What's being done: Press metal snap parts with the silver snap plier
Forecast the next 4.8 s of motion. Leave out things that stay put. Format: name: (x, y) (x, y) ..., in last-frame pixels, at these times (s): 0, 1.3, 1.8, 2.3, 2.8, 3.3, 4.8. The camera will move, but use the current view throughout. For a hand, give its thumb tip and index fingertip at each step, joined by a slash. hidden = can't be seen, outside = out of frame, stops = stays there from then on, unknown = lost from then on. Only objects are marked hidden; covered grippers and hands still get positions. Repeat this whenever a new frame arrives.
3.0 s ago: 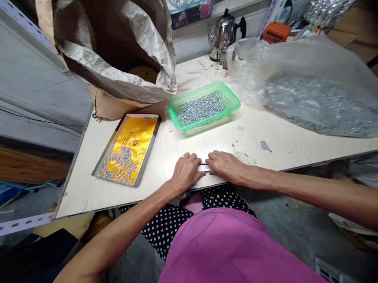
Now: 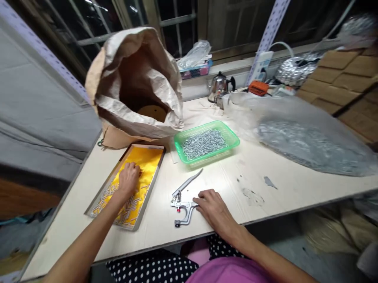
silver snap plier: (187, 204) (187, 202) (188, 203) (189, 202) (190, 207) (190, 210) (203, 205)
left hand: (140, 171)/(139, 173) (165, 219)/(170, 220) (179, 210)/(176, 213) (183, 212)/(179, 217) (187, 221)/(181, 227) (186, 224)/(182, 231) (207, 215)/(204, 197)
right hand: (200, 206)/(194, 201) (198, 205)/(194, 200) (197, 205)/(194, 199) (197, 205)/(194, 199) (200, 213)/(193, 193) (200, 212)/(193, 190) (205, 197)/(204, 188)

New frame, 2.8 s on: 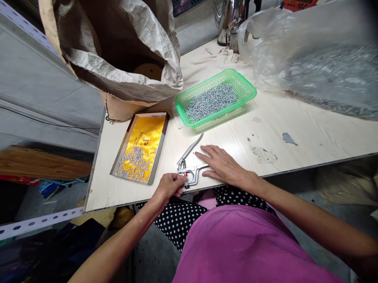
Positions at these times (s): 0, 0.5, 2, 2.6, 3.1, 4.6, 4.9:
silver snap plier: (192, 167) (193, 169) (205, 164) (192, 165) (186, 178) (194, 168) (194, 169)
left hand: (191, 178)/(186, 183) (190, 180)/(187, 185) (210, 173)/(207, 158) (234, 208)/(230, 191) (145, 158)/(148, 157) (189, 178)/(185, 184) (193, 182)/(185, 186)
right hand: (204, 171)/(196, 155) (204, 171)/(196, 152) (209, 158)/(208, 150) (188, 177)/(191, 178) (170, 143)/(172, 146) (207, 169)/(205, 172) (208, 171)/(205, 173)

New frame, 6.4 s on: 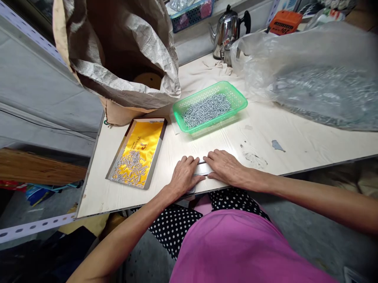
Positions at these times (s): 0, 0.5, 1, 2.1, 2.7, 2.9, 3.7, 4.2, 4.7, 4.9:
silver snap plier: (202, 168) (197, 164) (187, 169) (190, 175) (190, 175) (191, 175) (192, 175) (192, 175) (201, 169) (200, 167)
left hand: (204, 178)/(200, 162) (202, 170)/(195, 161) (222, 191)/(214, 172) (148, 156)/(151, 160) (185, 181)/(182, 184) (185, 183)/(182, 187) (186, 188)/(183, 192) (184, 184)/(182, 185) (203, 178)/(200, 161) (202, 172)/(198, 165)
right hand: (209, 173)/(207, 163) (203, 166)/(201, 159) (195, 149)/(196, 149) (200, 178)/(198, 177) (207, 176)/(205, 179) (209, 176)/(205, 178) (205, 182)/(194, 154) (203, 178)/(202, 165) (209, 175)/(205, 162) (205, 167)/(206, 165)

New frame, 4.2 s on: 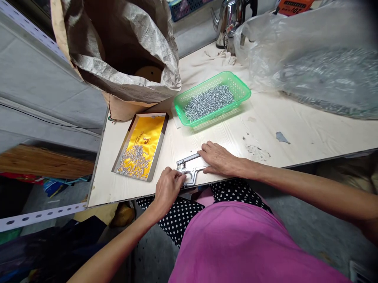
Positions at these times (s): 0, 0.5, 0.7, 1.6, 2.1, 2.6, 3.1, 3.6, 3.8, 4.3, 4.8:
silver snap plier: (193, 167) (202, 162) (201, 160) (186, 165) (185, 171) (187, 168) stops
left hand: (186, 175)/(183, 177) (204, 170)/(202, 154) (203, 164)/(199, 158) (222, 182)/(218, 167) (143, 160)/(147, 158) (143, 152)/(144, 156) (144, 154)/(145, 156) (173, 171)/(176, 170) (173, 171)/(175, 171) (172, 170)/(173, 173) (179, 173)/(179, 177)
right hand: (204, 170)/(203, 158) (210, 168)/(206, 155) (206, 160)/(207, 157) (192, 155)/(190, 154) (174, 174)/(175, 175) (197, 152)/(195, 151) (203, 172)/(202, 170) stops

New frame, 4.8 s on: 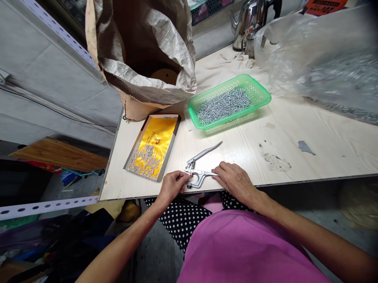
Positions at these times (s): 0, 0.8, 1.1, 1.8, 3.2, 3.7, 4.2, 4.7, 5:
silver snap plier: (200, 171) (199, 173) (200, 174) (200, 173) (210, 171) (208, 173) (202, 171) (194, 175) (197, 168)
left hand: (190, 176)/(189, 180) (193, 182)/(188, 188) (192, 184)/(189, 187) (190, 183)/(189, 188) (207, 178)/(208, 162) (208, 176)/(205, 174) (196, 172)/(193, 159) (188, 183)/(182, 187) (187, 178)/(185, 181)
right hand: (214, 176)/(214, 175) (214, 180)/(213, 174) (212, 180)/(206, 152) (214, 178)/(203, 158) (217, 179)/(217, 165) (215, 173)/(215, 176) (212, 179)/(209, 165) (200, 179)/(201, 177) (204, 172)/(206, 172)

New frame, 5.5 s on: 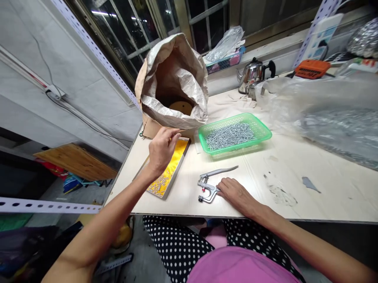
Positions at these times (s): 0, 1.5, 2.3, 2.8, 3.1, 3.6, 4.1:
left hand: (178, 138)/(178, 135) (202, 189)/(199, 194) (202, 193)/(197, 195) (200, 192)/(195, 192) (201, 196)/(196, 199) (204, 198)/(198, 202) (205, 201)/(199, 203)

